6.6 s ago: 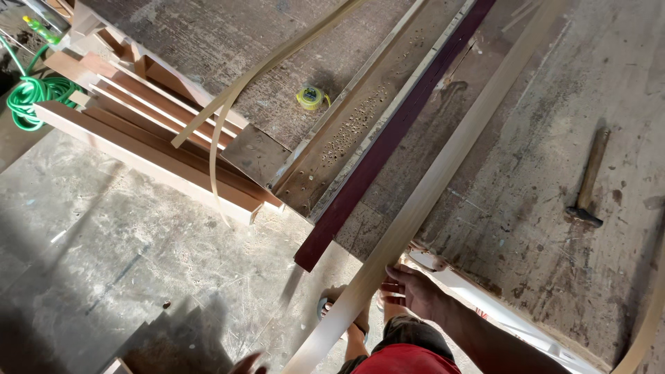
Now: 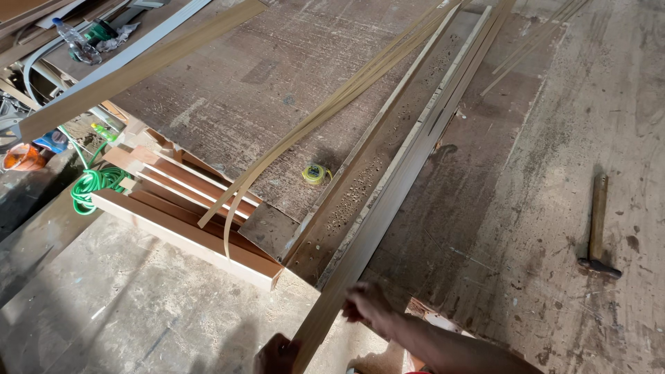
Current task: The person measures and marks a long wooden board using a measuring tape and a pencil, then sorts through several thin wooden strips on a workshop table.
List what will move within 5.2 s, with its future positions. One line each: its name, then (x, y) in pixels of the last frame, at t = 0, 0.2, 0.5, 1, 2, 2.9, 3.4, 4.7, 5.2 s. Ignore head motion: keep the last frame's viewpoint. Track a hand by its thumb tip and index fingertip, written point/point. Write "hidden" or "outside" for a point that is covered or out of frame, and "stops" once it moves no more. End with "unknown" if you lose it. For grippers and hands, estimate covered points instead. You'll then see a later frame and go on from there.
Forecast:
long tan veneer strip: (400, 187) (399, 185) (403, 178) (419, 159) (447, 109) (450, 102) (447, 109) (458, 86) (467, 75)
right hand: (347, 292)/(345, 299) (371, 249)/(368, 258) (384, 228)/(382, 233) (370, 248)/(370, 253) (391, 220)/(393, 227) (408, 196)/(407, 202) (402, 208)/(400, 209) (437, 151)/(436, 152) (440, 143)/(439, 144)

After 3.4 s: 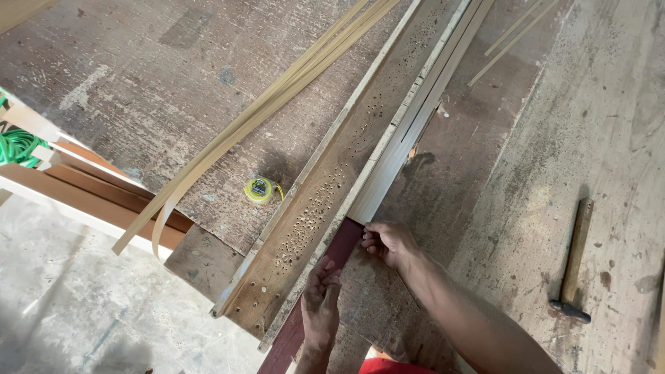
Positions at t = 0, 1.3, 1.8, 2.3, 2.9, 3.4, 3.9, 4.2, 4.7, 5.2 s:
long tan veneer strip: (426, 109) (441, 77) (453, 63) (515, 73) (501, 96) (494, 103) (497, 97) (504, 91) (519, 92) (458, 204)
narrow tan veneer strip: hidden (436, 66) (436, 66) (436, 66) (440, 59) (445, 40) outside (330, 10) (333, 78) (257, 141)
left hand: (335, 280)/(327, 257) (311, 301)/(303, 280) (308, 301)/(301, 281) (351, 128)/(349, 119) (447, 70)/(435, 57) (437, 66)/(431, 60) outside (255, 66)/(251, 55) (274, 288)/(275, 294) (385, 364)/outside
right hand: (366, 228)/(364, 227) (410, 156)/(408, 156) (414, 146)/(412, 147) (480, 183)/(478, 193) (468, 186)/(470, 190) (466, 188)/(465, 192) (466, 190)/(467, 194) (468, 187)/(468, 192) (469, 204)/(470, 214) outside

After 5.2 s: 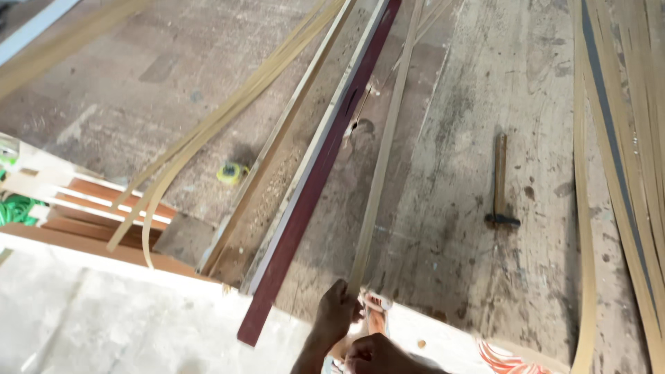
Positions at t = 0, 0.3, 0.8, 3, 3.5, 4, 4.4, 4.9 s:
long tan veneer strip: (388, 145) (358, 192) (352, 205) hidden hidden (282, 298) (282, 251) (288, 234)
wooden-handled hammer: (500, 182) (500, 182) (500, 182) (347, 221) (344, 223) (346, 210) (347, 209) (348, 203)
left hand: (354, 295)/(356, 305) outside (333, 316)/(310, 297) unknown
right hand: (353, 362)/(358, 370) (378, 343)/(381, 349) (475, 235)/(495, 228) (348, 242)/(352, 220) (348, 240)/(351, 217) (349, 227)/(352, 205) (354, 224)/(353, 202) (352, 219)/(353, 198)

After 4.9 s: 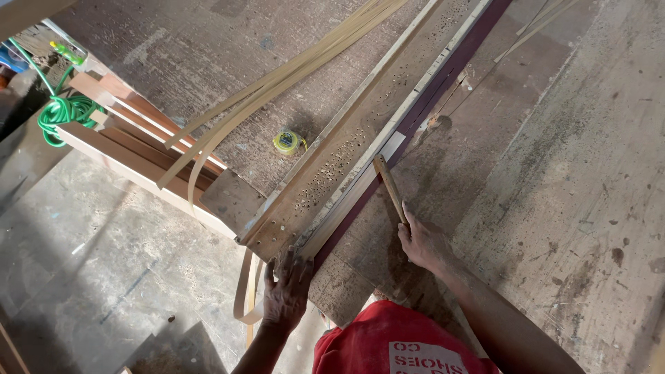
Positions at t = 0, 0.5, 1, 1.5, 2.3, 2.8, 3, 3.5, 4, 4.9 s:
long tan veneer strip: (330, 223) (340, 212) (347, 199) (364, 176) (358, 184) (371, 168) (372, 166) (375, 161) (368, 170) (374, 169)
wooden-handled hammer: (399, 206) (410, 195) (416, 180) (414, 173) (416, 165) (413, 167) (412, 163) (410, 170) (408, 172) (412, 177)
left hand: (300, 278)/(310, 261) (309, 263)/(320, 247) (320, 252)/(329, 234) (346, 217)/(355, 201) (318, 256)/(323, 239) (340, 220)/(345, 212) unknown
right hand: (399, 225)/(405, 201) (409, 213)/(414, 186) (415, 202)/(419, 173) (415, 184)/(419, 161) (415, 178)/(418, 156) (412, 181)/(416, 160) (409, 182)/(415, 167) (408, 182)/(411, 161) (408, 185)/(410, 164) (408, 187)/(412, 167)

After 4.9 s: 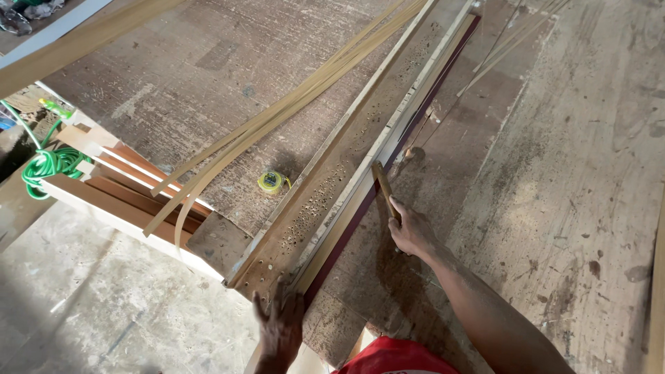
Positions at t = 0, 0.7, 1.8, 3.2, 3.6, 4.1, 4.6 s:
long tan veneer strip: (355, 203) (363, 187) (362, 190) (370, 176) (370, 180) (376, 170) (377, 168)
left hand: (294, 306)/(300, 295) (308, 288)/(313, 274) (291, 309)/(299, 298) (325, 255)/(330, 251) (310, 284)/(314, 270) (308, 279)/(318, 273) (310, 279)/(316, 270)

